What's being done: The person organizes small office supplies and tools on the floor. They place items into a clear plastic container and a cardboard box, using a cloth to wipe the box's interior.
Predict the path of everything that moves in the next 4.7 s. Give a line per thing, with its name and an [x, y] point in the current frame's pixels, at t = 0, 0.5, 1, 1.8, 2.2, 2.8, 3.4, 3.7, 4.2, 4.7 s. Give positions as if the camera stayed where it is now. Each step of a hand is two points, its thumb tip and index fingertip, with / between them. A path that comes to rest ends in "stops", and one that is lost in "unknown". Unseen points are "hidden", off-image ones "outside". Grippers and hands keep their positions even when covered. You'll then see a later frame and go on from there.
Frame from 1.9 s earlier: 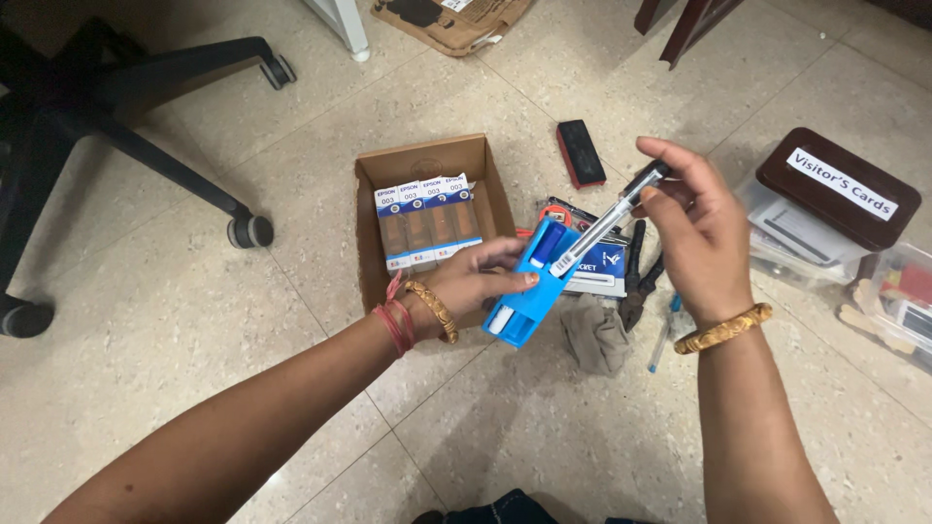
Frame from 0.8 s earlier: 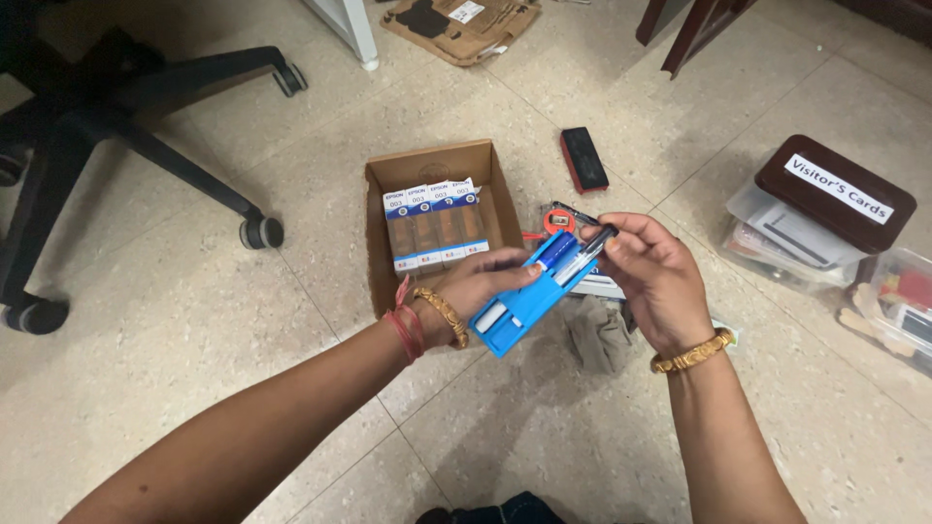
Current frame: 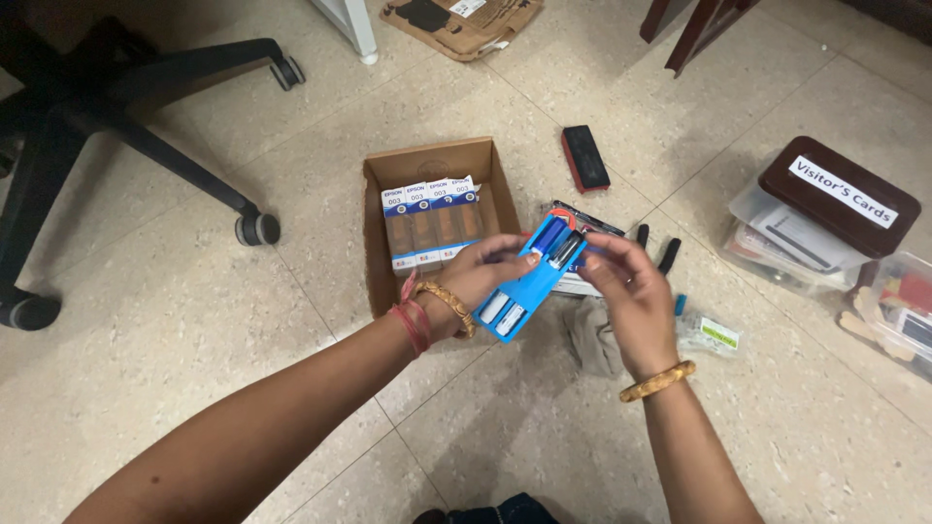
blue marker-holder duster: [533, 279] [476, 228] [446, 233] [415, 208] [398, 201] [392, 188] [396, 201] stops
black-capped marker: [550, 272] [486, 231] [456, 226] [420, 203] [405, 190] [401, 184] [403, 193] stops
left hand: [535, 259]/[538, 248] [477, 211]/[475, 201] [436, 213]/[435, 214] [424, 229]/[394, 198] [419, 240]/[422, 212] [416, 225]/[415, 209] [457, 263]/[451, 233] [499, 250]/[496, 228] [526, 254]/[528, 211] [537, 239]/[526, 203]
right hand: [590, 262]/[591, 237] [561, 288]/[558, 263] [492, 288]/[503, 253] [463, 297]/[465, 283] [462, 299]/[461, 292] [462, 298]/[462, 294] [509, 287]/[506, 275] [606, 278]/[608, 267] [573, 205]/[583, 177] [622, 174]/[620, 171]

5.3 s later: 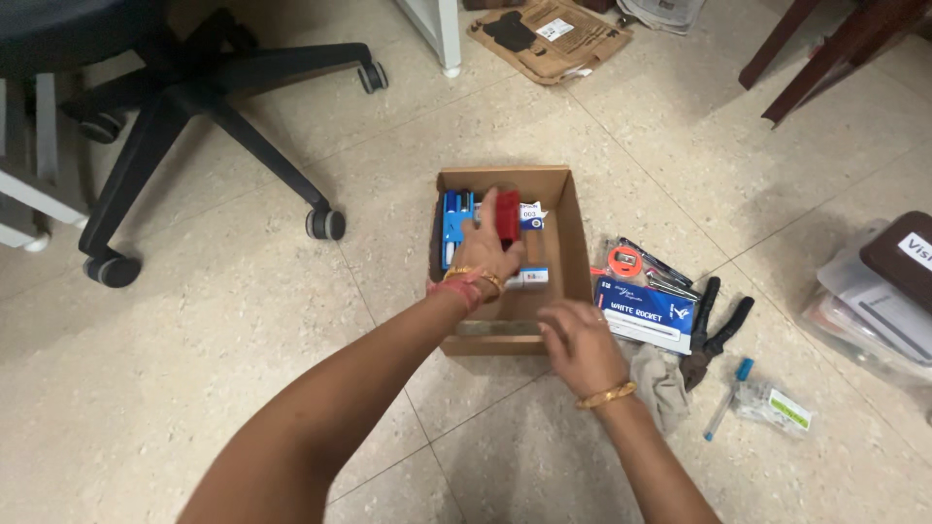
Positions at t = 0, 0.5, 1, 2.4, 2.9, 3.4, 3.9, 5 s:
red and black duster: [505, 218] [500, 241] [499, 231] stops
black-handled pliers: [711, 333] [711, 333] [711, 333] [750, 316] [554, 254] [571, 244] [577, 245] [580, 243]
left hand: [519, 246]/[488, 199] [504, 290]/[515, 242] [493, 270]/[514, 243] [564, 290]/[563, 277] [569, 258]/[563, 259] [563, 257]/[540, 238] [561, 263]/[548, 247] [565, 264]/[562, 252]
right hand: [545, 326]/[545, 313] [549, 332]/[548, 326] [554, 335]/[554, 330] [734, 343]/[748, 321] [550, 312]/[589, 260] [565, 331]/[565, 325] [567, 330]/[565, 324] [660, 350]/[669, 296]

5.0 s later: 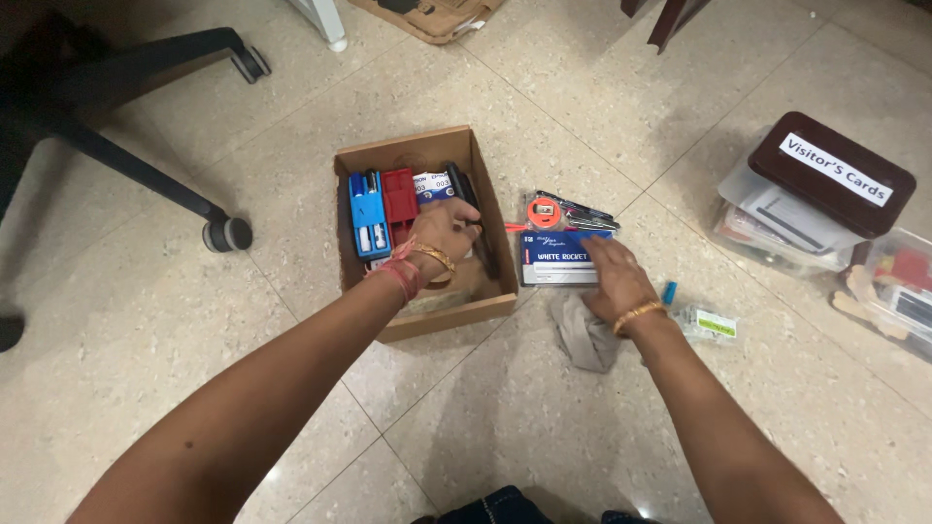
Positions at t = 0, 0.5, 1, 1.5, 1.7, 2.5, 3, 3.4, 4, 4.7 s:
blue White Rocket pen box: [565, 258] [583, 265] [532, 252] [520, 267] [522, 264] [509, 252] [481, 243] [499, 318] [462, 242] [440, 253]
grey cloth: [585, 333] [585, 333] [585, 333] [553, 261] [548, 241] [595, 262] [490, 312] [566, 258] [499, 358] [488, 329]
left hand: [478, 228]/[474, 216] [499, 243]/[498, 238] [502, 241]/[499, 227] [500, 277]/[482, 234] [500, 284]/[487, 229] [475, 230]/[456, 215] [470, 208]/[515, 237] [501, 277]/[527, 276] [496, 249]/[429, 216] [458, 303]/[430, 250]
right hand: [587, 295]/[586, 240] [593, 310]/[610, 244] [589, 293]/[633, 252] [566, 281]/[563, 241] [558, 256]/[563, 203] [565, 241]/[598, 205] [491, 319]/[485, 269] [571, 233]/[581, 204] [464, 311]/[479, 272] [482, 273]/[471, 285]

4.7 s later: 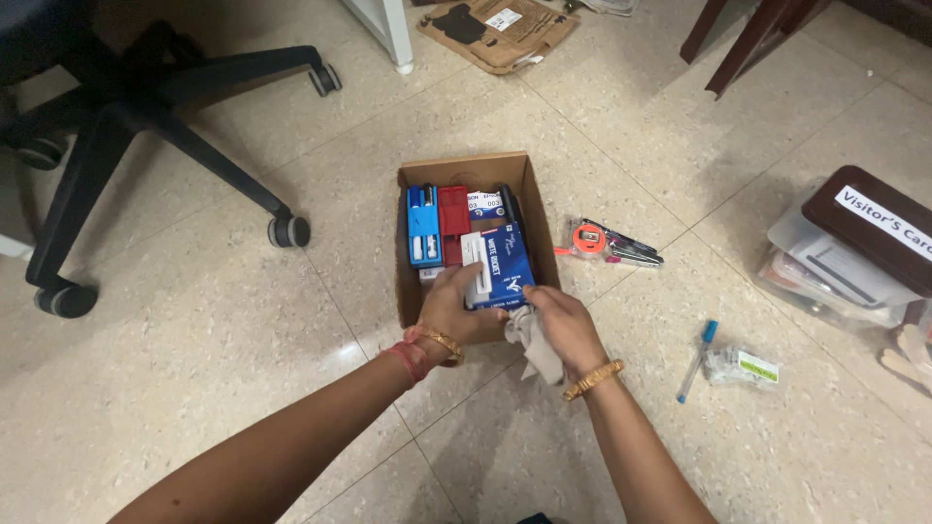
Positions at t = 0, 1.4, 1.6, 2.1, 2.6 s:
blue White Rocket pen box: [497, 266] [500, 232] [506, 227] stops
grey cloth: [533, 344] [540, 333] [539, 331] [539, 334] [524, 308]
left hand: [502, 317]/[481, 264] [499, 279]/[494, 247] [490, 273]/[486, 241] [487, 274]/[486, 226] [465, 272]/[462, 236]
right hand: [529, 290]/[517, 301] [530, 292]/[535, 283] [530, 293]/[534, 286] [529, 294]/[532, 292] [515, 266]/[515, 274]

